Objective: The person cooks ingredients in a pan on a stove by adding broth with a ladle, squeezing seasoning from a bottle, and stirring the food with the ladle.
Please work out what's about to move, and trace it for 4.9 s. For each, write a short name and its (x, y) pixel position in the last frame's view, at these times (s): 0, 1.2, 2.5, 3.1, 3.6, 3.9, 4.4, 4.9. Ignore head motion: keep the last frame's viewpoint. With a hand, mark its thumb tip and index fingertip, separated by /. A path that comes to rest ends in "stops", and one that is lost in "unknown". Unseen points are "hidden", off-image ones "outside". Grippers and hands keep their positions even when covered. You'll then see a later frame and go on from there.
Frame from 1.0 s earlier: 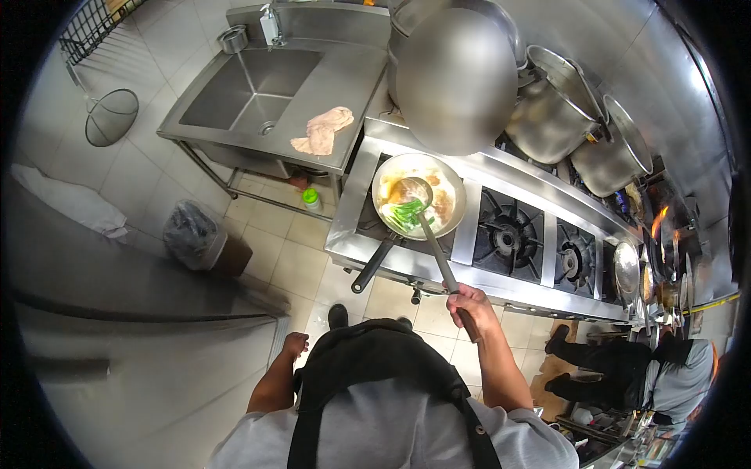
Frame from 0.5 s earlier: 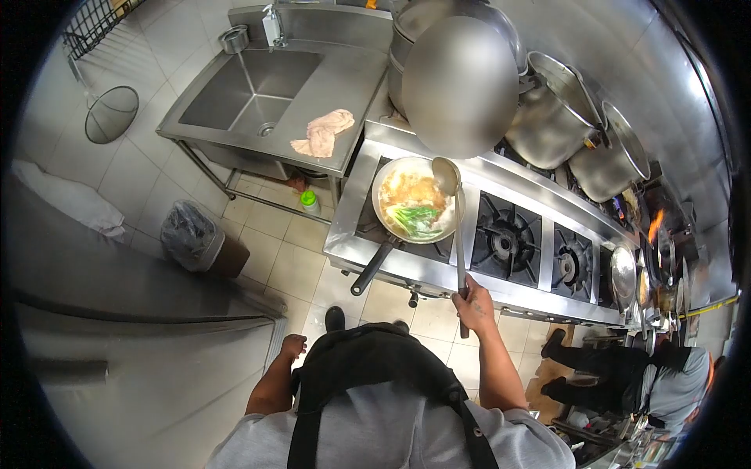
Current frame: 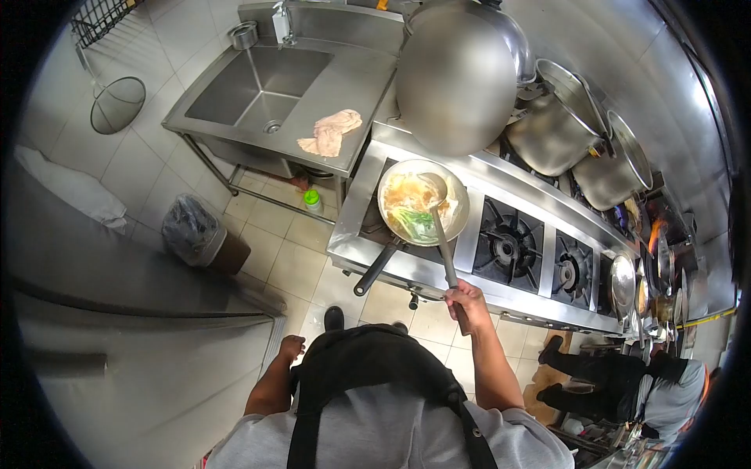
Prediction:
long-handled metal ladle: (445, 247) (436, 236) (449, 269) (453, 263) (457, 276) (458, 275) (459, 236) (443, 246)
left hand: (303, 340)/(305, 343) (314, 322)/(316, 323) (308, 333)/(310, 337) (303, 340)/(304, 343) (302, 340)/(305, 343) (304, 338)/(307, 341) (302, 340)/(304, 343) (312, 342)/(311, 343)
right hand: (449, 292)/(446, 288) (451, 304)/(457, 280) (469, 344)/(475, 318) (471, 334)/(477, 310) (494, 354)/(495, 325) (491, 349)/(493, 321) (467, 305)/(476, 282) (453, 307)/(468, 285)

